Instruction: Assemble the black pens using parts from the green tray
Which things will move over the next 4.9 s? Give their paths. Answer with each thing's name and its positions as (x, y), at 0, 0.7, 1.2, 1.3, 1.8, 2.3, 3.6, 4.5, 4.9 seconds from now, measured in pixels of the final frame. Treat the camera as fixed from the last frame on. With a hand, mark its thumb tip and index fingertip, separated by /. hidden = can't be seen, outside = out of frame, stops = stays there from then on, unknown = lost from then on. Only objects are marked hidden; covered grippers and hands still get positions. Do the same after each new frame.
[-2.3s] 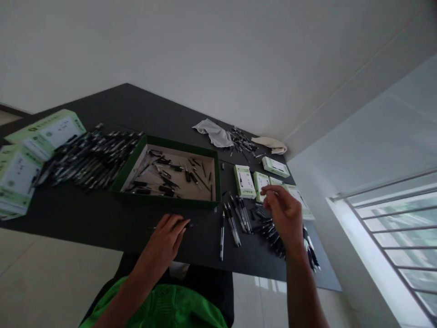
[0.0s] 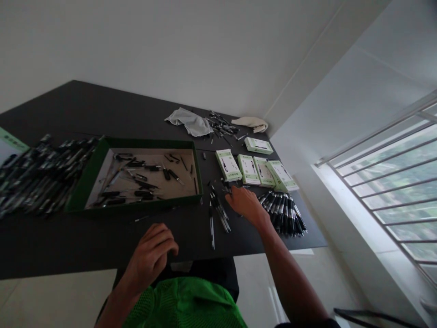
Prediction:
bunch of black pen barrels: hidden (164, 222) (160, 237) (159, 239) (160, 240) (103, 242) (104, 247) (106, 247) (114, 229)
thin pen refill: hidden (220, 216) (187, 217) (183, 221) (162, 226) hidden hidden hidden hidden
left hand: (169, 240)/(174, 258) (172, 223)/(181, 226) (167, 239)/(181, 239) (166, 240)/(180, 240) (168, 239)/(179, 241) (106, 241)/(126, 241) (108, 242)/(129, 248) (112, 242)/(131, 246) (115, 228)/(138, 223)
right hand: (229, 194)/(231, 197) (238, 200)/(212, 214) (215, 184)/(205, 214) (213, 184)/(204, 213) (177, 194)/(176, 224) (134, 166)/(132, 169) (118, 173)/(109, 173) (128, 184)/(135, 183) (129, 154)/(128, 155)

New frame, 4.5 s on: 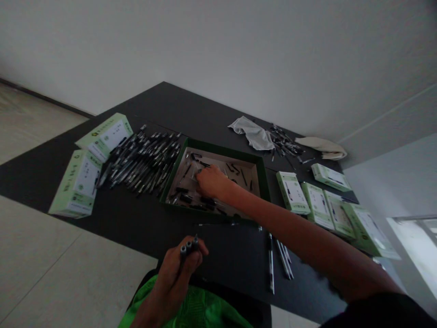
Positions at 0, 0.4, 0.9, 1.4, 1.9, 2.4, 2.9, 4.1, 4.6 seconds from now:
bunch of black pen barrels: (188, 249) (199, 235) (222, 251) (229, 259) (234, 260) (226, 263) (223, 269) (179, 247) (184, 246)
pale pen refill: hidden (223, 161) (257, 248) (261, 252) (249, 254) (266, 277) (260, 291) hidden hidden
left hand: (197, 248)/(205, 256) (206, 238)/(215, 235) (230, 258)/(234, 247) (236, 267)/(240, 255) (240, 269)/(243, 257) (232, 269)/(235, 272) (230, 278)/(227, 294) (195, 248)/(195, 255) (193, 242)/(194, 254)
right hand: (198, 184)/(202, 184) (227, 164)/(221, 163) (269, 241)/(262, 237) (272, 247)/(268, 241) (265, 243)/(266, 244) (283, 263)/(292, 271) (278, 279)/(284, 296) (282, 277)/(269, 272) (267, 230)/(254, 227)

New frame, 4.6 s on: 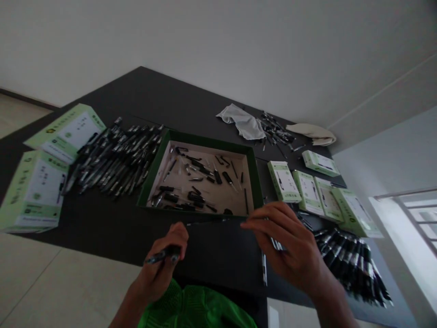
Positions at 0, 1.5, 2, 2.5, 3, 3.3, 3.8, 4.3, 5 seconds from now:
bunch of black pen barrels: (166, 255) (188, 254) (186, 254) (182, 231) (197, 230) (196, 231) (201, 239) (206, 241) (205, 236)
silver pen tip: hidden hidden hidden (190, 172) (206, 218) hidden hidden hidden (215, 228)
left hand: (175, 250)/(179, 261) (186, 250)/(195, 257) (191, 252)/(194, 259) (190, 230)/(190, 243) (200, 232)/(205, 231) (199, 234)/(203, 227) (207, 238)/(217, 234) (209, 246)/(219, 234) (203, 242)/(211, 233)
right hand: (256, 230)/(242, 228) (157, 193)/(159, 198) (162, 191)/(165, 189) (193, 176)/(189, 174) (209, 216)/(201, 215) (204, 221)/(201, 220) (206, 230)/(218, 222) (215, 240)/(219, 223) (207, 243)/(204, 224)

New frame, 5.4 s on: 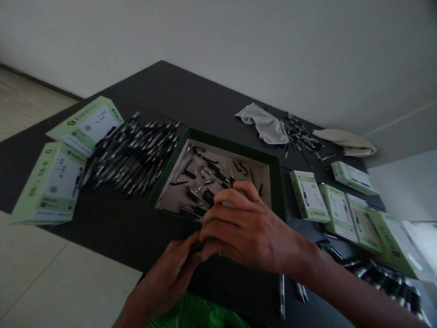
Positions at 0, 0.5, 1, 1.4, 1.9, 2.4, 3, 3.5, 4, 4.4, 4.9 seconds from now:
bunch of black pen barrels: (197, 246) (179, 233) (180, 228) (195, 222) (227, 200) (229, 210) (231, 226) (232, 236) (232, 237) (232, 242) (234, 247)
silver pen tip: hidden hidden hidden hidden (240, 188) (257, 189) (249, 217) (251, 226) (250, 227) (251, 235) (257, 242)
left hand: (200, 251)/(206, 247) (181, 237)/(193, 243) (183, 233)/(193, 239) (200, 228)/(206, 237) (239, 210)/(236, 218) (241, 221)/(237, 228) (244, 234)/(242, 240) (242, 248)/(240, 244) (243, 249)/(244, 244) (241, 254)/(241, 244) (239, 258)/(241, 240)
right hand: (204, 240)/(207, 231) (178, 206)/(182, 208) unknown

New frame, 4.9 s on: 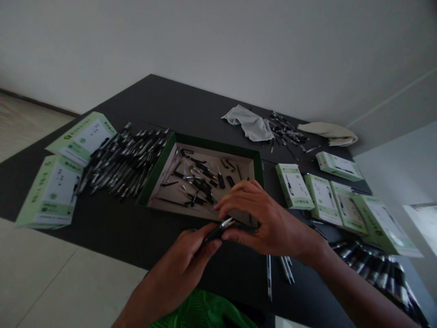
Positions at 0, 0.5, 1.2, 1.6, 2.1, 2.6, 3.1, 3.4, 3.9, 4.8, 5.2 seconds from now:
bunch of black pen barrels: (215, 233) (220, 240) (225, 246) (195, 233) (158, 220) (169, 223) (186, 235) (189, 245) (209, 266) (221, 273) (226, 262)
silver pen tip: (228, 222) (235, 232) (242, 240) hidden hidden hidden hidden hidden hidden hidden hidden
silver pen tip: hidden hidden hidden hidden hidden (190, 193) (197, 227) (201, 238) (229, 266) (247, 279) hidden
left hand: (217, 241)/(223, 228) (223, 249)/(230, 235) (227, 257)/(231, 241) (198, 242)/(205, 235) (167, 229)/(178, 225) (176, 235)/(185, 233) (195, 249)/(200, 247) (200, 257)/(197, 273) (217, 283)/(214, 302) (225, 290)/(218, 308) unknown
right hand: (222, 233)/(222, 222) (230, 243)/(234, 236) (239, 251)/(237, 239) (204, 211)/(201, 202) (183, 186)/(185, 188) (188, 196)/(189, 191) (200, 232)/(199, 224) (204, 249)/(215, 254) (225, 296)/(236, 279) (249, 309)/(255, 306) outside

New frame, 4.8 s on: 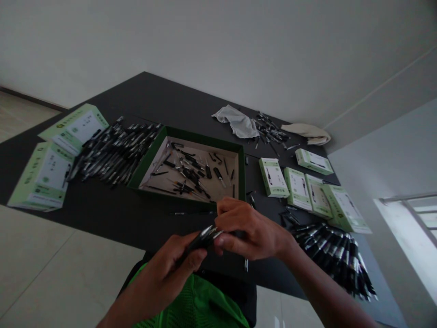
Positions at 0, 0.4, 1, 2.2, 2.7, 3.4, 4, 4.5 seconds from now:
bunch of black pen barrels: (201, 241) (207, 236) (214, 231) (213, 216) (219, 228) (218, 235) (221, 225) (227, 238)
black pen: hidden hidden hidden (225, 239) (235, 240) (231, 250) (231, 244) (237, 255)
clear and black pen cap: hidden hidden hidden (281, 226) (254, 240) hidden hidden hidden
right hand: (214, 247)/(223, 255) (318, 266)/(300, 285) (289, 287)/(282, 307) (285, 228)/(278, 221) (261, 238)/(256, 234) (278, 232)/(268, 222) (299, 214)/(294, 211) (281, 233)/(272, 229)

